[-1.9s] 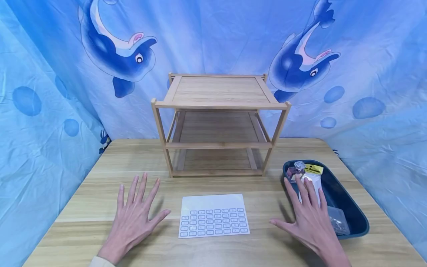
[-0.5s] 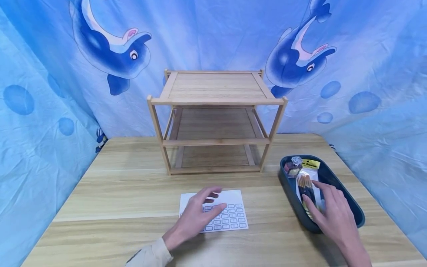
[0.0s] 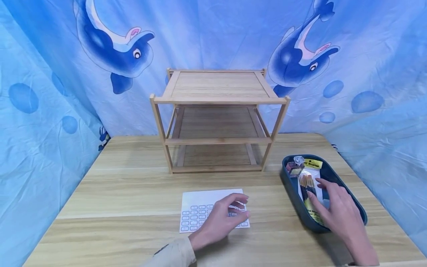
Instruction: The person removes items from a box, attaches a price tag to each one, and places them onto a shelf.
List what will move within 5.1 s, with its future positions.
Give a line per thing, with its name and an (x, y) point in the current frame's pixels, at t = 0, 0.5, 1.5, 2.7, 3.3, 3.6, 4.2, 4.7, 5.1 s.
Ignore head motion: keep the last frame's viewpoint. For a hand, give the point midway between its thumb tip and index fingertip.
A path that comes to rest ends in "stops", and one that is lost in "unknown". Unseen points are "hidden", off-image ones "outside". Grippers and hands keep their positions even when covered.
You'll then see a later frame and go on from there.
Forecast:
left hand: (247, 209) (270, 213) (300, 218) (311, 222) stops
right hand: (312, 188) (316, 186) (319, 184) (320, 185) (321, 186) (321, 188) (323, 187) (322, 188) (321, 190)

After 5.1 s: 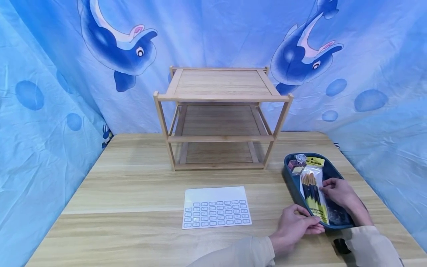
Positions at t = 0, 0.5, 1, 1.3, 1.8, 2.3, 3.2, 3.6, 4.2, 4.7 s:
pack of artist brushes with yellow label: (314, 188) (316, 187) (318, 185) (321, 183) (325, 181) (328, 176) (329, 168) (328, 165) (314, 165) (300, 170)
left hand: (314, 218) (314, 218) (314, 219) (314, 219) (314, 218) (314, 218) (314, 218) (314, 218) (315, 220) (308, 230)
right hand: (323, 188) (325, 184) (327, 182) (330, 181) (332, 179) (339, 172) (340, 165) (338, 163) (325, 163) (310, 166)

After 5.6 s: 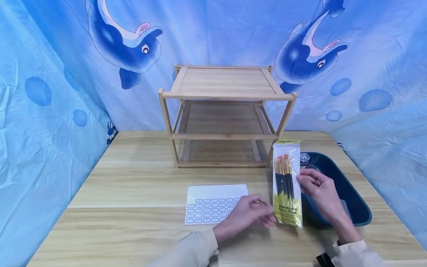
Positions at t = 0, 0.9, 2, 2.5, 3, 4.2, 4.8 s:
pack of artist brushes with yellow label: (287, 183) (279, 189) (269, 199) stops
left hand: (271, 213) (226, 182) (195, 178) (192, 180) (188, 182) (187, 186) (185, 186)
right hand: (295, 175) (285, 183) (274, 190) (271, 191) (269, 194) (252, 192) (245, 188)

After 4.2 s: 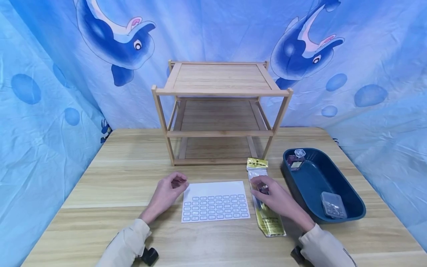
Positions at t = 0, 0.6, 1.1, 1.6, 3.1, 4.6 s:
right hand: (248, 189) (241, 185) (238, 186) (237, 186) (239, 183) (243, 175)

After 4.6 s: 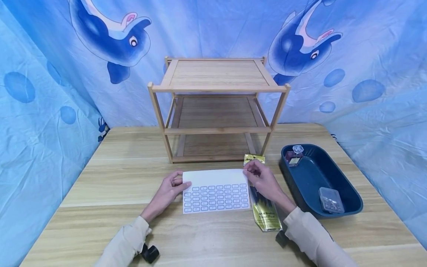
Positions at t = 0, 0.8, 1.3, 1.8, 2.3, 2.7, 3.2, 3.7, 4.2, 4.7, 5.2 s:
right hand: (241, 172) (240, 171) (225, 181) (210, 188) (201, 190) stops

